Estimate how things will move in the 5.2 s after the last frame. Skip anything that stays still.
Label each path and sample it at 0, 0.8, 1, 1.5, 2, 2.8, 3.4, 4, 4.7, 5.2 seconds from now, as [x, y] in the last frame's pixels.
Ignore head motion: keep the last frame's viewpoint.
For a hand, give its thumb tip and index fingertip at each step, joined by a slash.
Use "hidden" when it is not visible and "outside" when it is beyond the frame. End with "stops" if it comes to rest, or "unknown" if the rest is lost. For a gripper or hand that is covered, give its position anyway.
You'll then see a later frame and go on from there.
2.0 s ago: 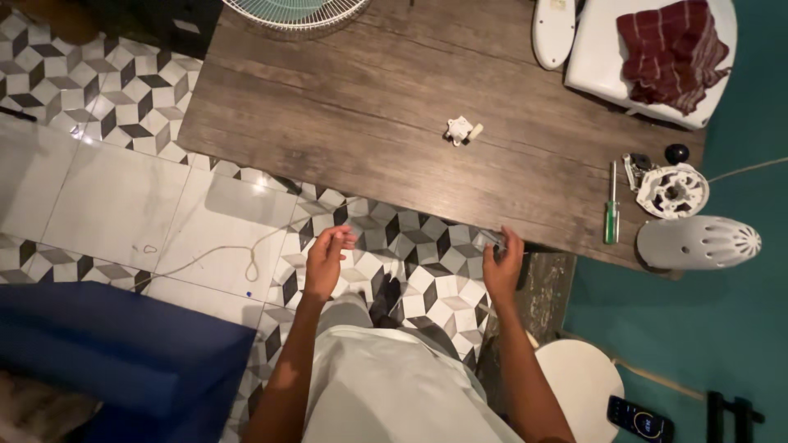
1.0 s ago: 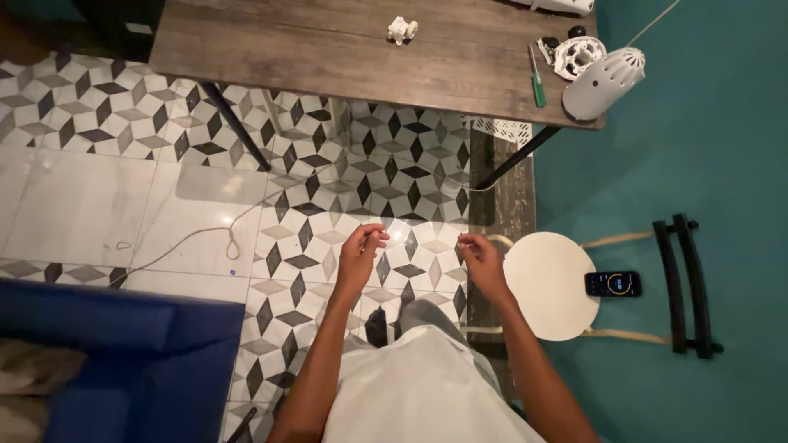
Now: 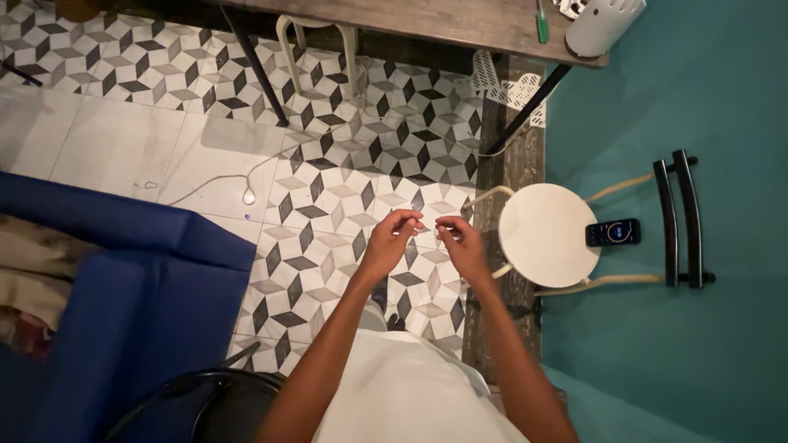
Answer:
left hand: [414, 222]/[420, 218] [410, 244]/[416, 237] [403, 239]/[409, 232] [319, 208]/[325, 202] [298, 186]/[307, 182] [358, 56]/[365, 56] outside outside outside outside
right hand: [440, 229]/[438, 221] [441, 260]/[438, 251] [435, 262]/[433, 254] [394, 229]/[392, 222] [349, 195]/[348, 190] [403, 75]/[403, 72] [495, 32]/[494, 31] outside outside outside

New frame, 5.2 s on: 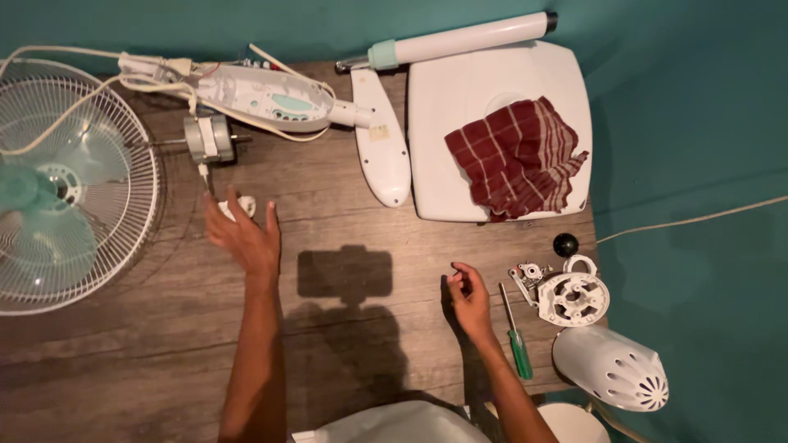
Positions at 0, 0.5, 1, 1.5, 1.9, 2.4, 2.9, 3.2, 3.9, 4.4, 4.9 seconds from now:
small white plastic gear housing: [238, 207] [214, 215] stops
red checked cloth: [517, 158] [510, 153] [486, 149] [246, 144] [238, 156] stops
white oblong cover plate: [380, 139] [380, 139] [350, 133] [341, 133] [328, 130] [336, 138] stops
white fan pole with mint collar: [453, 41] [453, 41] [453, 41] [453, 41] [438, 51] [385, 62] [247, 63] [260, 67] stops
square white fan base with black underside: [500, 130] [500, 130] [500, 130] [500, 130] [500, 130] [500, 130] [500, 130] [500, 130] [462, 125] [464, 125] [470, 133]
left hand: [274, 204]/[240, 191] [404, 200]/[404, 170] [348, 189]/[326, 161] [268, 158]/[226, 136] [342, 203]/[321, 168] [342, 201]/[321, 169] [341, 204]/[319, 174] [338, 203]/[317, 174] [330, 195]/[323, 176] [365, 201]/[363, 185] [412, 184]/[402, 167]
right hand: [451, 277]/[454, 264] [476, 191]/[522, 146] [470, 173]/[468, 149] [413, 115]/[412, 96] [439, 64]/[434, 32] [381, 70]/[377, 38] [264, 76]/[252, 47] [356, 70]/[368, 46] [523, 140]/[534, 129] [512, 215]/[518, 216] [510, 219]/[518, 217]

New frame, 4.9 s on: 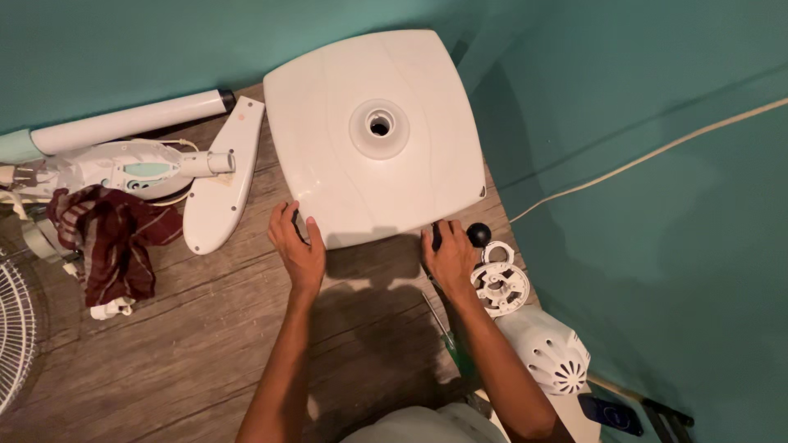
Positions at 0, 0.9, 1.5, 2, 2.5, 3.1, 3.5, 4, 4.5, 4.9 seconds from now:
square white fan base with black underside: [376, 137] [387, 156] [390, 160] [340, 250] [257, 377] [223, 411] [217, 430] [195, 428] [199, 413] [205, 419]
left hand: [311, 219]/[296, 203] [307, 146]/[296, 157] [277, 148]/[279, 146] [163, 307]/[177, 272] outside/[105, 418] outside outside outside outside outside
right hand: [430, 230]/[438, 225] [467, 111]/[475, 118] [484, 122]/[484, 119] [473, 205]/[468, 200] [388, 335]/[373, 304] [316, 383]/[322, 344] [329, 374]/[348, 340] [311, 377]/[331, 341] [326, 349]/[340, 319] [390, 377]/[402, 361]

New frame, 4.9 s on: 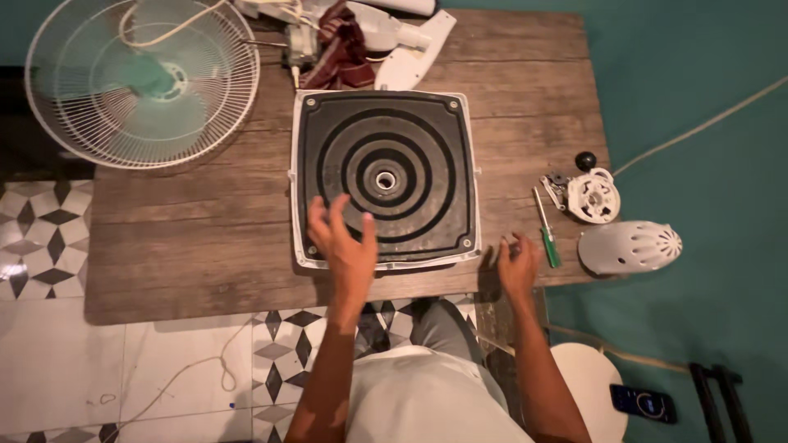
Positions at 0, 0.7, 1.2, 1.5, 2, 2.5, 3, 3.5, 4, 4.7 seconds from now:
square white fan base with black underside: [385, 181] [385, 181] [395, 176] [400, 179] [398, 178] [395, 177] [388, 177] [394, 174] [400, 177] [408, 177]
green-handled screwdriver: [545, 230] [541, 231] [538, 220] [519, 221] [517, 226] [515, 230] [509, 231] [513, 241] [509, 234] [515, 232]
left hand: [369, 219]/[346, 198] [455, 250]/[461, 227] [474, 258]/[476, 226] [476, 257]/[478, 235] [474, 259]/[478, 239] [450, 262]/[477, 226] [442, 259]/[475, 225] [448, 262]/[479, 229] [477, 257]/[485, 227] [507, 242]/[504, 224]
right hand: [503, 244]/[514, 234] [556, 236]/[564, 231] [568, 201]/[570, 192] [536, 202]/[538, 194] [534, 208]/[537, 199] [500, 226]/[526, 223] [495, 227]/[521, 227] [520, 255]/[509, 236] [532, 244]/[511, 234] [536, 239]/[513, 227]

